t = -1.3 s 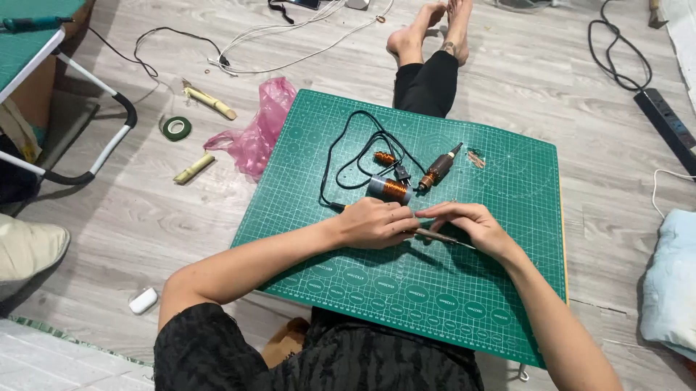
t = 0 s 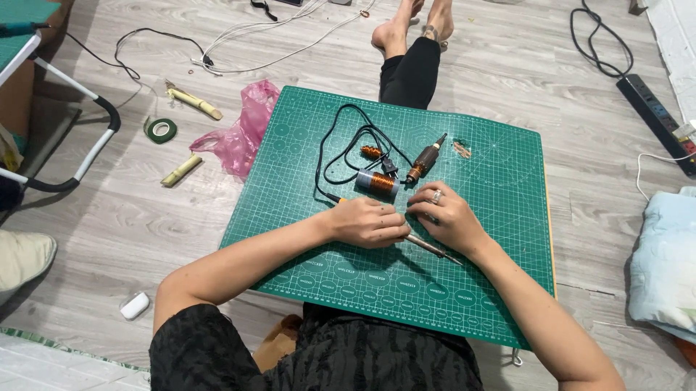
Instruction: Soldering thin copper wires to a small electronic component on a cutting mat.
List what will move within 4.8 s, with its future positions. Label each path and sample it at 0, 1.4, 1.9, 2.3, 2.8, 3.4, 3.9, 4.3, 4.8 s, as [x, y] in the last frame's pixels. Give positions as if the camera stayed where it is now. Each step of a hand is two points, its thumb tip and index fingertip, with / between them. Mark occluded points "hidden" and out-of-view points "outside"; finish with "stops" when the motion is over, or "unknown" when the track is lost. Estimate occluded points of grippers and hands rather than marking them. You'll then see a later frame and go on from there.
motor armature with copper windings: [425, 161] [442, 164] [424, 162] stops
right hand: [416, 210]/[412, 210] [432, 188]/[431, 188] [436, 189]/[434, 187] [437, 190]/[433, 189] [436, 194]/[431, 193] [432, 196]/[428, 199] [418, 207]/[413, 209] [450, 184]/[442, 177] [434, 186]/[427, 191]

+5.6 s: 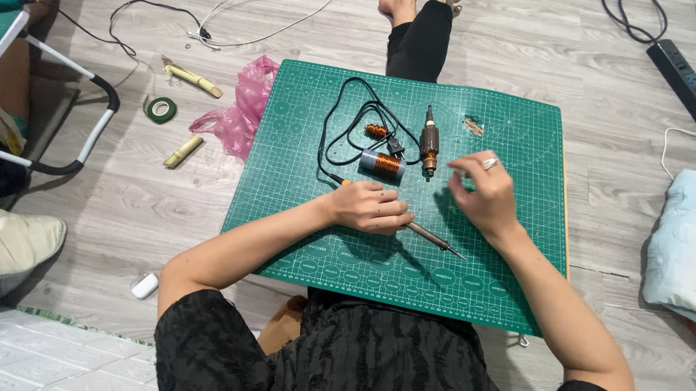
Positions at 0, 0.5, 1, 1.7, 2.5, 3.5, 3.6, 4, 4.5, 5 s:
motor armature with copper windings: [430, 140] [430, 140] [430, 140] [430, 140] [430, 140] [432, 145] [436, 143] [445, 142] [433, 142] [444, 140]
right hand: [458, 169]/[450, 163] [444, 194]/[433, 189] [433, 197]/[425, 195] [412, 214]/[401, 176] [440, 182]/[444, 174] [454, 174]/[463, 179] [459, 174]/[466, 183] [456, 175]/[465, 179] [440, 175]/[447, 182] [459, 179]/[456, 182]

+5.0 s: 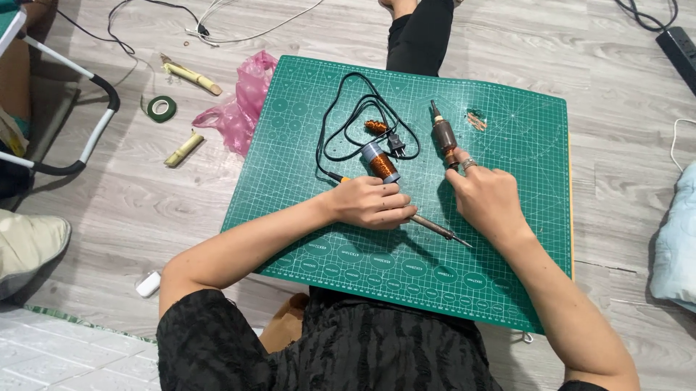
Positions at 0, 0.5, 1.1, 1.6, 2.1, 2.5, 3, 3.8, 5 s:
soldering iron with black cord: [408, 214] [409, 215] [407, 209] [403, 187] [404, 192] [406, 219] [409, 215] [392, 178] [409, 234]
motor armature with copper windings: [445, 136] [429, 139] stops
left hand: [408, 215]/[410, 208] [409, 214]/[413, 208] [408, 210]/[413, 204] [405, 191]/[409, 179] [406, 193]/[411, 184] [406, 220]/[414, 215] [406, 219]/[423, 193] [397, 179]/[397, 179] [409, 240]/[422, 189]
right hand: [461, 175]/[458, 178] [444, 176]/[441, 179] [482, 159]/[480, 159] [425, 197]/[435, 159] [433, 192]/[425, 190] [427, 195]/[419, 193] [438, 190]/[435, 191] [453, 190]/[446, 189] [437, 192]/[432, 192]

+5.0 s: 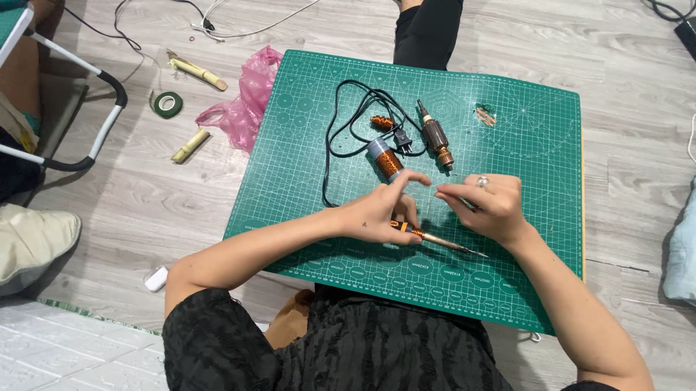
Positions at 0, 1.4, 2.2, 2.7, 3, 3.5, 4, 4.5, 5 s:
soldering iron with black cord: [413, 231] [415, 225] [412, 224] [411, 203] [399, 182] [397, 172] [415, 227] [415, 227] [408, 224]
left hand: [413, 237]/[427, 186] [422, 228]/[425, 211] [416, 230]/[416, 218] [410, 206]/[409, 202] [403, 187]/[401, 183] [403, 174]/[406, 173] [416, 230]/[429, 213] [415, 232]/[433, 204] [408, 229]/[432, 180]
right hand: [442, 189]/[437, 189] [439, 190]/[424, 194] [434, 192]/[434, 195] [445, 188]/[447, 188] [450, 176]/[451, 175] [433, 190]/[416, 196] [436, 185]/[431, 183] [435, 182]/[437, 185] [433, 186]/[441, 188]

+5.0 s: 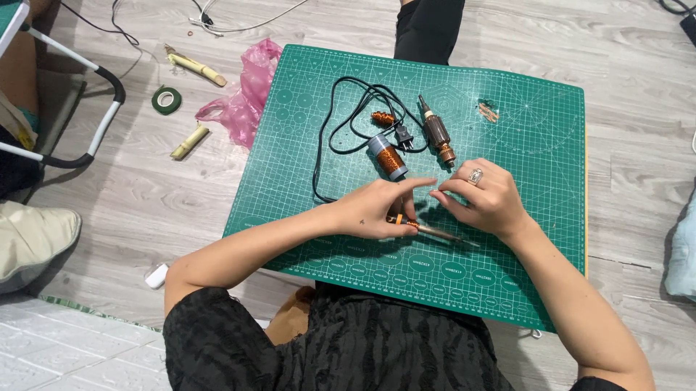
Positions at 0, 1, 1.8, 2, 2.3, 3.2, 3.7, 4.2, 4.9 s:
soldering iron with black cord: [410, 225] [409, 221] [399, 173] [396, 167] [394, 157] [408, 226] stops
left hand: [410, 230]/[434, 180] [412, 230]/[412, 219] [403, 174]/[399, 176] [400, 171]/[400, 171] [397, 161]/[400, 162] [411, 227]/[421, 198] [412, 226]/[418, 206] [413, 229]/[413, 218] [415, 229]/[413, 219]
right hand: [436, 186]/[443, 188] [437, 187]/[445, 191] [447, 172]/[448, 174] [445, 172]/[443, 175] [434, 186]/[420, 181] [424, 193]/[428, 191] stops

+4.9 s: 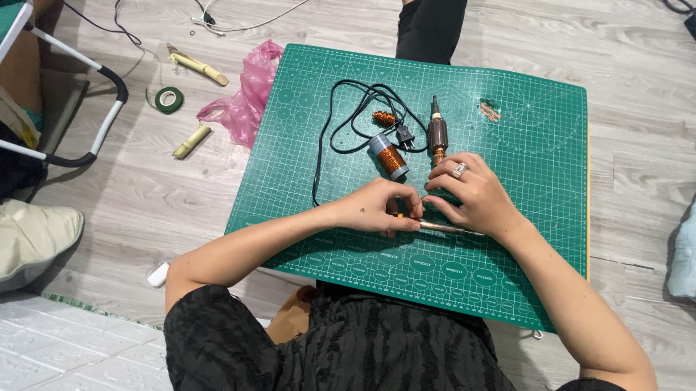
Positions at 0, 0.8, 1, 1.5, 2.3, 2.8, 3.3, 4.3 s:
soldering iron with black cord: [411, 223] [410, 223] [411, 223] [409, 226] [420, 235] [420, 249] stops
motor armature with copper windings: [437, 134] [438, 134] [446, 136] [462, 140] [470, 145] [443, 135] [454, 140] [466, 140]
left hand: [416, 229]/[414, 219] [415, 229]/[414, 219] [416, 229]/[414, 219] [415, 230]/[414, 221] [423, 238]/[424, 231] [424, 255]/[426, 247] stops
right hand: [424, 194]/[430, 187] [451, 168]/[433, 165] [447, 162]/[437, 163] [445, 172]/[445, 162] [451, 170]/[448, 162] [447, 170]/[449, 175] [435, 181]/[432, 187] [455, 176]/[452, 174]

